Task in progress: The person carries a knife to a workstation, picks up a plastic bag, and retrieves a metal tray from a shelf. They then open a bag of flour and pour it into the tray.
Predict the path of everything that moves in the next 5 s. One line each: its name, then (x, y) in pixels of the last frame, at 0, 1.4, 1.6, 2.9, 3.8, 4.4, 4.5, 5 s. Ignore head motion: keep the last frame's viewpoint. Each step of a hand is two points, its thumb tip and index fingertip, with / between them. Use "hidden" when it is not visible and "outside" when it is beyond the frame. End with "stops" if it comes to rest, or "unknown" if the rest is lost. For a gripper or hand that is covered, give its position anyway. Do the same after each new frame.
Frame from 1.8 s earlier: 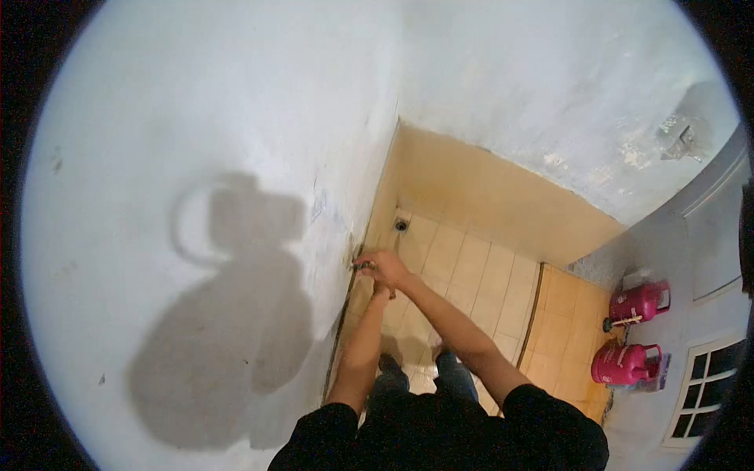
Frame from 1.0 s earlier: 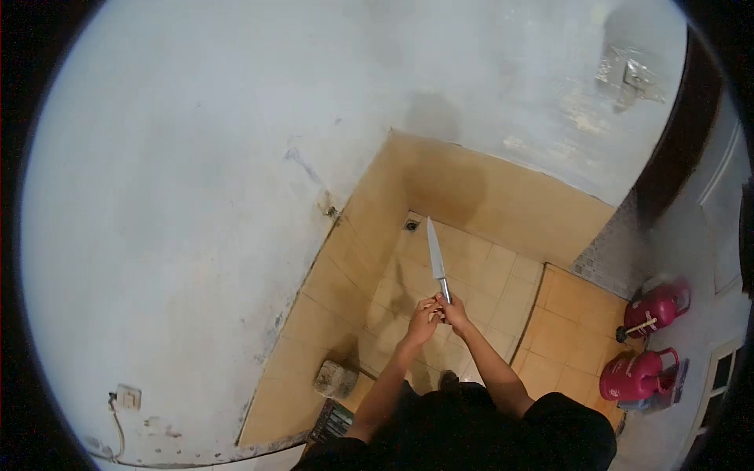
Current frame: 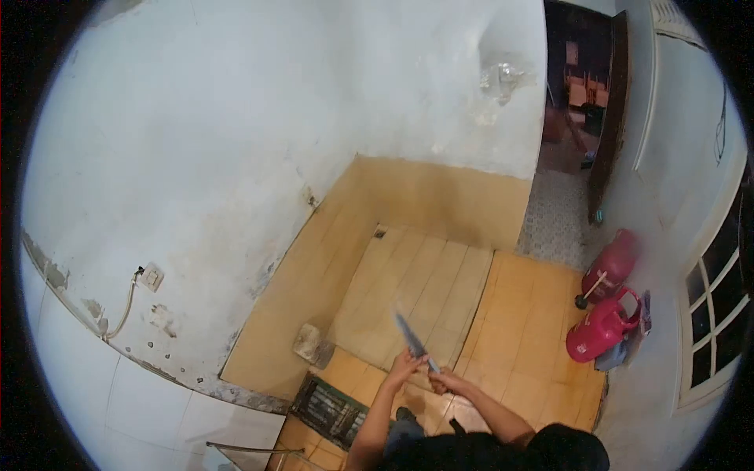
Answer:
large kitchen knife: (416, 345) outside outside hidden hidden hidden hidden hidden
left hand: (425, 355)/(421, 349) outside outside unknown
right hand: (427, 370)/(435, 378) outside outside unknown

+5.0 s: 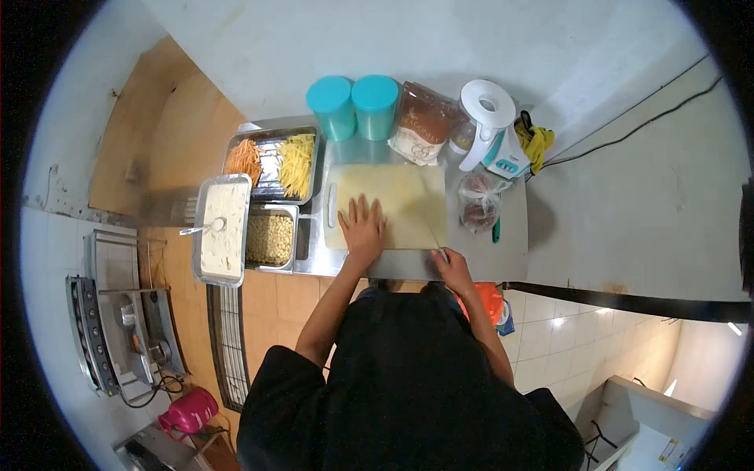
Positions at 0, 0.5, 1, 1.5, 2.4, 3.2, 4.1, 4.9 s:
large kitchen knife: (436, 240) (452, 247) (468, 244) (438, 247) (403, 244) (371, 237) (374, 211) (370, 211)
left hand: (389, 223)/(383, 203) (378, 194)/(362, 177) (401, 181)/(390, 167) (378, 215)/(379, 209) (349, 238)/(339, 214) (345, 238)/(330, 214) (350, 239)/(338, 214) (351, 238)/(340, 213)
right hand: (434, 249)/(437, 253) (448, 266)/(449, 272) (459, 269)/(454, 279) (434, 264)/(438, 268) (412, 274)/(420, 270) (388, 260)/(400, 260) (374, 231)/(372, 235) (374, 228)/(372, 232)

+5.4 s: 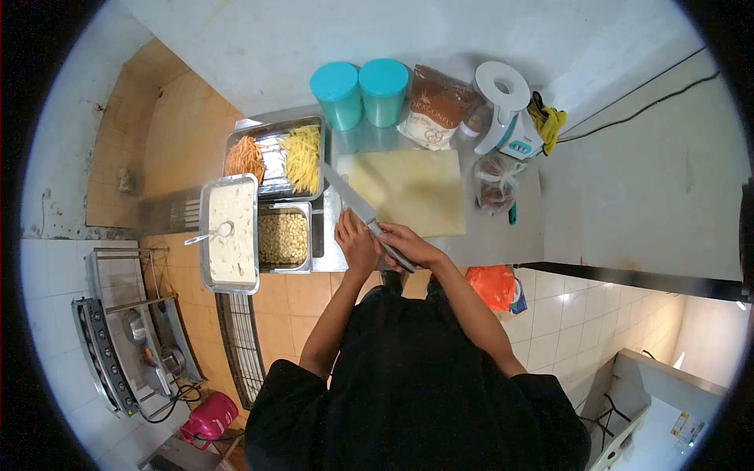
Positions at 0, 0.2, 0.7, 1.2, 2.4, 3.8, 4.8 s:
large kitchen knife: (359, 207) (395, 196) (414, 196) (379, 208) (396, 197) (480, 240) (480, 213)
left hand: (372, 230)/(355, 208) (370, 230)/(356, 205) (369, 230)/(356, 205) (369, 233)/(356, 208) (372, 229)/(357, 206) (468, 190)/(467, 189) (422, 246)/(423, 248)
right hand: (383, 227)/(377, 232) (392, 220)/(387, 220) (401, 222)/(397, 219) (398, 233)/(382, 231) (397, 225)/(386, 231) (483, 285)/(479, 282) (483, 246)/(494, 227)

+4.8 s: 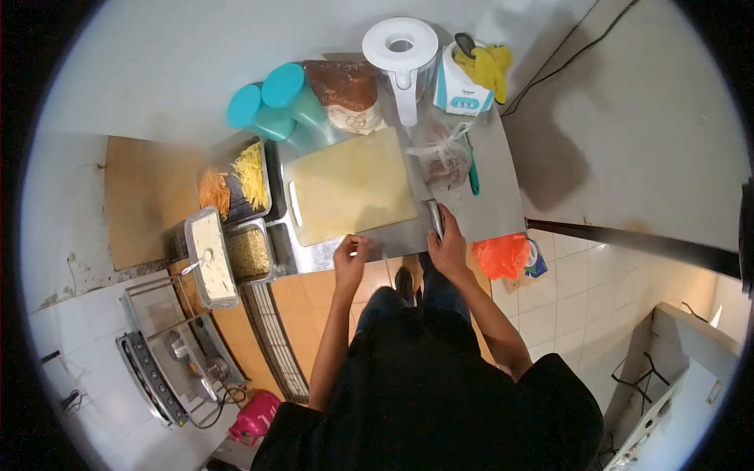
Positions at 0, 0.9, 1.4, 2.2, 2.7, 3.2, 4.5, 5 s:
large kitchen knife: (424, 192) (459, 334) (595, 328) (661, 355) (663, 378) (660, 410) (638, 446) (663, 430)
clear plastic bag of white cabbage: hidden hidden hidden (621, 460) (621, 460) (621, 460) (629, 462) (656, 444)
left hand: (364, 240)/(366, 242) (480, 346)/(483, 335) (599, 353)/(595, 347) (654, 372)/(655, 368) (658, 391)/(657, 390) (655, 421)/(653, 421) (633, 450)/(631, 450) (658, 436)/(657, 433)
right hand: (434, 228)/(444, 204) (465, 338)/(464, 317) (588, 357)/(587, 347) (648, 366)/(644, 361) (651, 390)/(651, 386) (650, 415)/(649, 413) (629, 466)/(628, 465) (658, 454)/(659, 451)

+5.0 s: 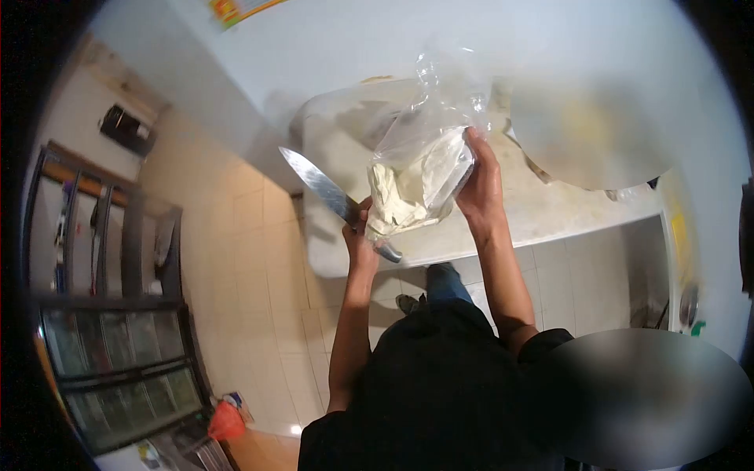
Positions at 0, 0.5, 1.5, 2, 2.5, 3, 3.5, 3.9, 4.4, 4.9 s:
large kitchen knife: (335, 198) (227, 264) (175, 433) outside outside outside outside outside outside outside
clear plastic bag of white cabbage: (422, 171) (255, 233) (164, 413) outside outside outside (158, 470) outside (170, 463) (170, 463)
knotted plastic bag of reddish food: (165, 463) (165, 463) (165, 463) (165, 463) (165, 463) (165, 463) (165, 463) (165, 463) outside outside
left hand: (363, 210)/(375, 199) (249, 271)/(250, 262) (176, 435)/(178, 428) outside outside outside outside outside outside outside
right hand: (475, 129)/(459, 123) (239, 196)/(235, 193) (137, 407)/(133, 399) (165, 468)/(167, 469) outside (139, 470)/(142, 469) outside outside outside outside

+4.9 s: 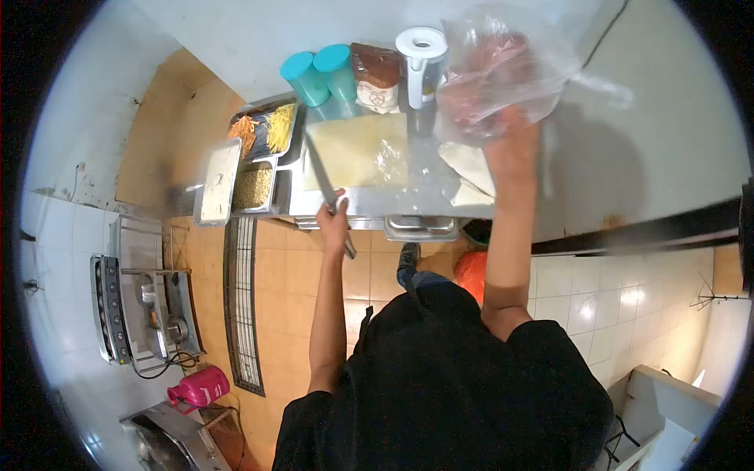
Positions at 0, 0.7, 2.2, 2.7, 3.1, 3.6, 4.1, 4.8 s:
large kitchen knife: (325, 186) (435, 347) (660, 412) (628, 456) outside outside outside (632, 452)
knotted plastic bag of reddish food: (495, 77) (516, 442) (653, 436) outside outside outside outside outside
left hand: (346, 199)/(344, 191) (446, 365)/(449, 359) (654, 419)/(654, 416) (622, 464)/(622, 461) outside outside outside (625, 463)/(628, 455)
right hand: (503, 99)/(513, 70) (521, 442)/(502, 416) (651, 433)/(649, 427) (627, 468)/(627, 461) outside outside outside (614, 470)/(613, 464)

